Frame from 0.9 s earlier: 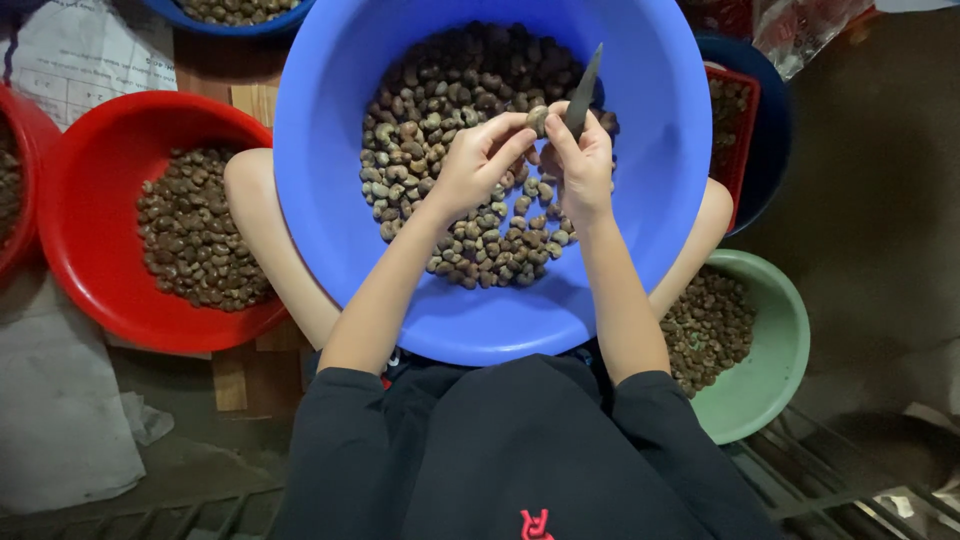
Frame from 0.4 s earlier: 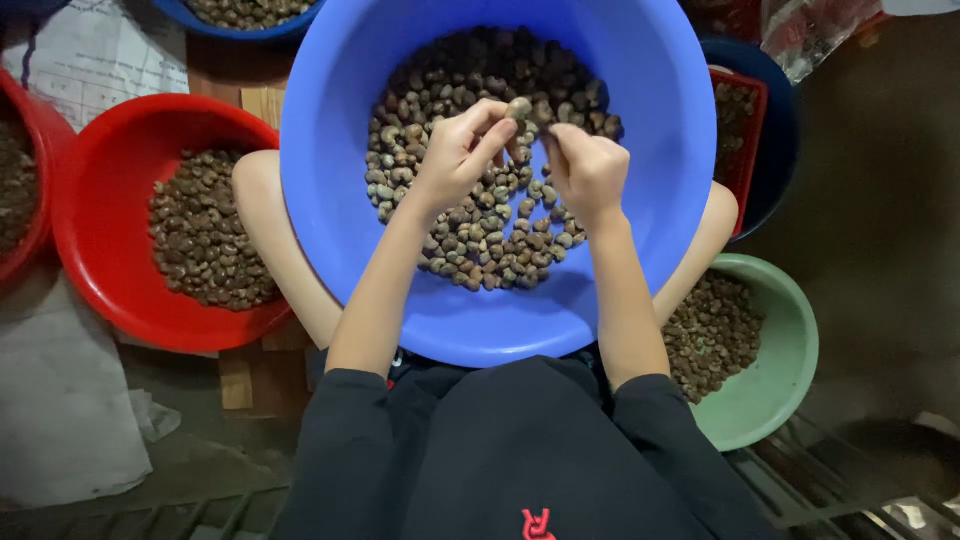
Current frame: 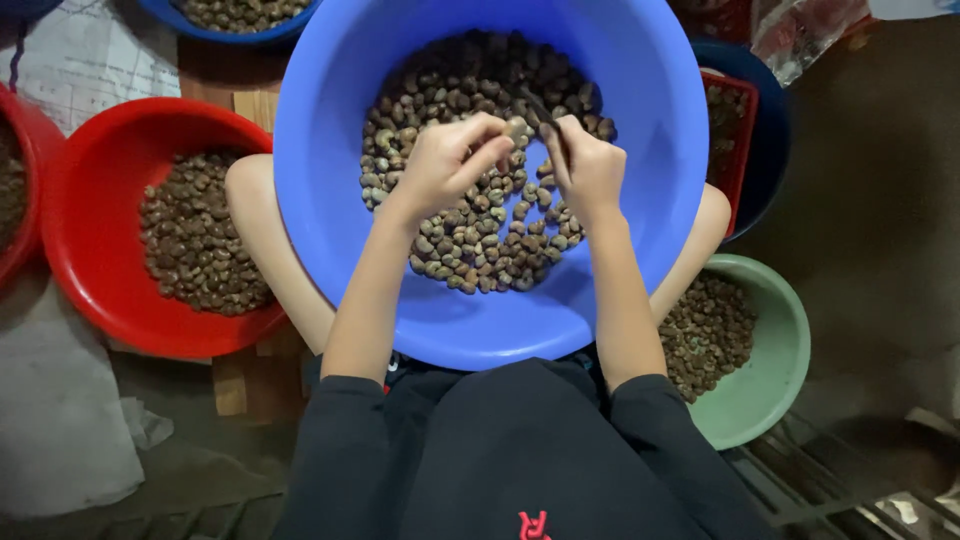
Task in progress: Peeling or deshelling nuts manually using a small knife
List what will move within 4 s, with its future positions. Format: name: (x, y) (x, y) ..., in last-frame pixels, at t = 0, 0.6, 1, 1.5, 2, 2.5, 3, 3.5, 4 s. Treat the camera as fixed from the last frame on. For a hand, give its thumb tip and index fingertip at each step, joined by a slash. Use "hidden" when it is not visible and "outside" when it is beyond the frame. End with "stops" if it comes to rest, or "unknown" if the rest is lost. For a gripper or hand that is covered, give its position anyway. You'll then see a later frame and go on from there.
small dark knife: (543, 116) (581, 117) (549, 132) (570, 116) (792, 135) (716, 114) (572, 96) (552, 108) (573, 101)
brown cashew nut: (516, 127) (540, 134) (525, 115) (535, 125) hidden hidden hidden hidden hidden
brown cashew nut: hidden hidden hidden hidden hidden hidden (546, 108) (523, 103) (544, 147)
left hand: (507, 141)/(512, 143) (539, 148)/(541, 130) (519, 131)/(527, 122) (527, 139)/(529, 124) (527, 129)/(515, 129) (542, 128)/(544, 117) (541, 125)/(541, 104) (517, 120)/(517, 96) (538, 158)/(550, 138)
right hand: (544, 128)/(552, 144) (553, 144)/(552, 133) (545, 136)/(546, 126) (545, 139)/(551, 119) (769, 107)/(814, 111) (704, 98)/(718, 104) (569, 111)/(573, 114) (558, 127)/(571, 135) (555, 120)/(555, 142)

